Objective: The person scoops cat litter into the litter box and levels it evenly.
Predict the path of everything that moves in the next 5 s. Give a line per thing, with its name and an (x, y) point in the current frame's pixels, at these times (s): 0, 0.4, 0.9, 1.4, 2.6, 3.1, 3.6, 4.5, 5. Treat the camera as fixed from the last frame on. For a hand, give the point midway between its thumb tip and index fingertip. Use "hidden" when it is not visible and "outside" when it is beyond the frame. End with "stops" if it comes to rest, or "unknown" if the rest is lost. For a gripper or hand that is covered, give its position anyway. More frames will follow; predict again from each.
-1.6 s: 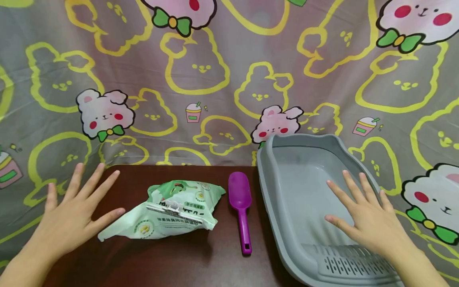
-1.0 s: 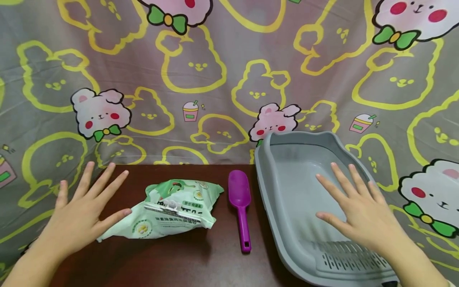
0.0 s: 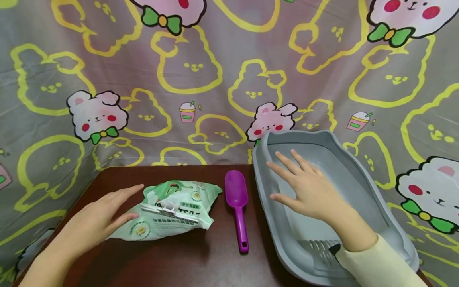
left hand: (139, 203) (142, 205) (144, 210) (142, 210) (142, 210) (142, 210) (139, 211) (139, 211) (141, 216)
right hand: (269, 180) (244, 178) (221, 183) (193, 189) (168, 209) (162, 214) (164, 213) (172, 217) (178, 217)

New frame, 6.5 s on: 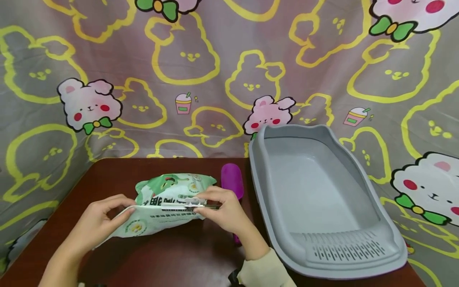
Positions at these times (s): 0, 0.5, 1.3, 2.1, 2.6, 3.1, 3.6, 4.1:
white patterned bag clip: (191, 204) (195, 204) (202, 205) (210, 204) (212, 203) (216, 203) (223, 191) (229, 189)
right hand: (193, 207) (197, 206) (205, 205) (214, 202) (218, 203) (222, 201) (231, 192) (237, 190)

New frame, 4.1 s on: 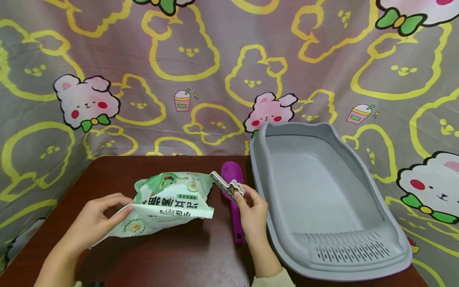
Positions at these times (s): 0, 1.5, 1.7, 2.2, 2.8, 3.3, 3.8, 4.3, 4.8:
white patterned bag clip: (229, 189) (220, 210) (223, 214) (221, 219) (222, 228) (221, 229) (221, 235) stops
right hand: (237, 190) (223, 207) (224, 210) (221, 214) (223, 223) (223, 218) (214, 214) (204, 213) (203, 205)

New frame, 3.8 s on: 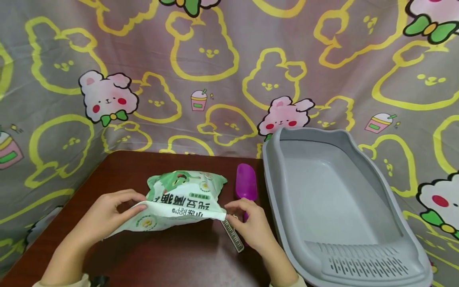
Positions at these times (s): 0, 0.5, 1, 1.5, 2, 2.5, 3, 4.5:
left hand: (146, 207) (148, 208) (149, 207) (154, 215) (156, 208) (150, 203) (152, 199) (158, 175)
right hand: (225, 215) (216, 214) (215, 206) (211, 207) (212, 205) (205, 211) (206, 212) (214, 216)

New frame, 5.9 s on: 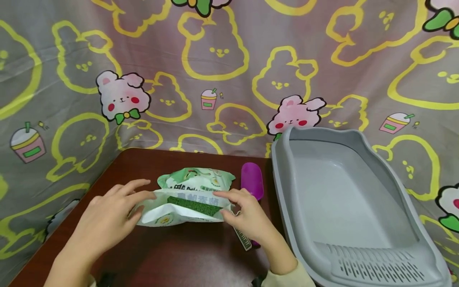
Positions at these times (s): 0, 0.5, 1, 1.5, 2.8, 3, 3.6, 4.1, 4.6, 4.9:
left hand: (148, 203) (149, 201) (147, 200) (155, 203) (157, 217) (157, 213) (161, 209) (164, 207) stops
right hand: (217, 204) (216, 204) (222, 208) (229, 201) (220, 206) (220, 206) (218, 210) (217, 215) (237, 202) (247, 203)

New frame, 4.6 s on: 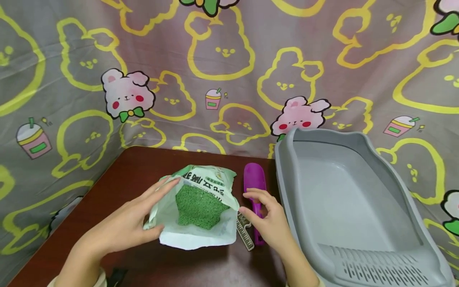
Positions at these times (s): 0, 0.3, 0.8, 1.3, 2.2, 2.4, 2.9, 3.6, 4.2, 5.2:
purple plastic scoop: (255, 197) (255, 197) (255, 197) (251, 195) (252, 188) (250, 184) (246, 178) (240, 187) (228, 207) (229, 210)
left hand: (168, 204) (167, 204) (169, 201) (170, 198) (171, 196) (172, 196) (172, 195) (174, 196) (175, 197) (181, 197)
right hand: (241, 203) (251, 203) (254, 211) (253, 213) (256, 206) (255, 203) (255, 199) (257, 211) (255, 227) (244, 225)

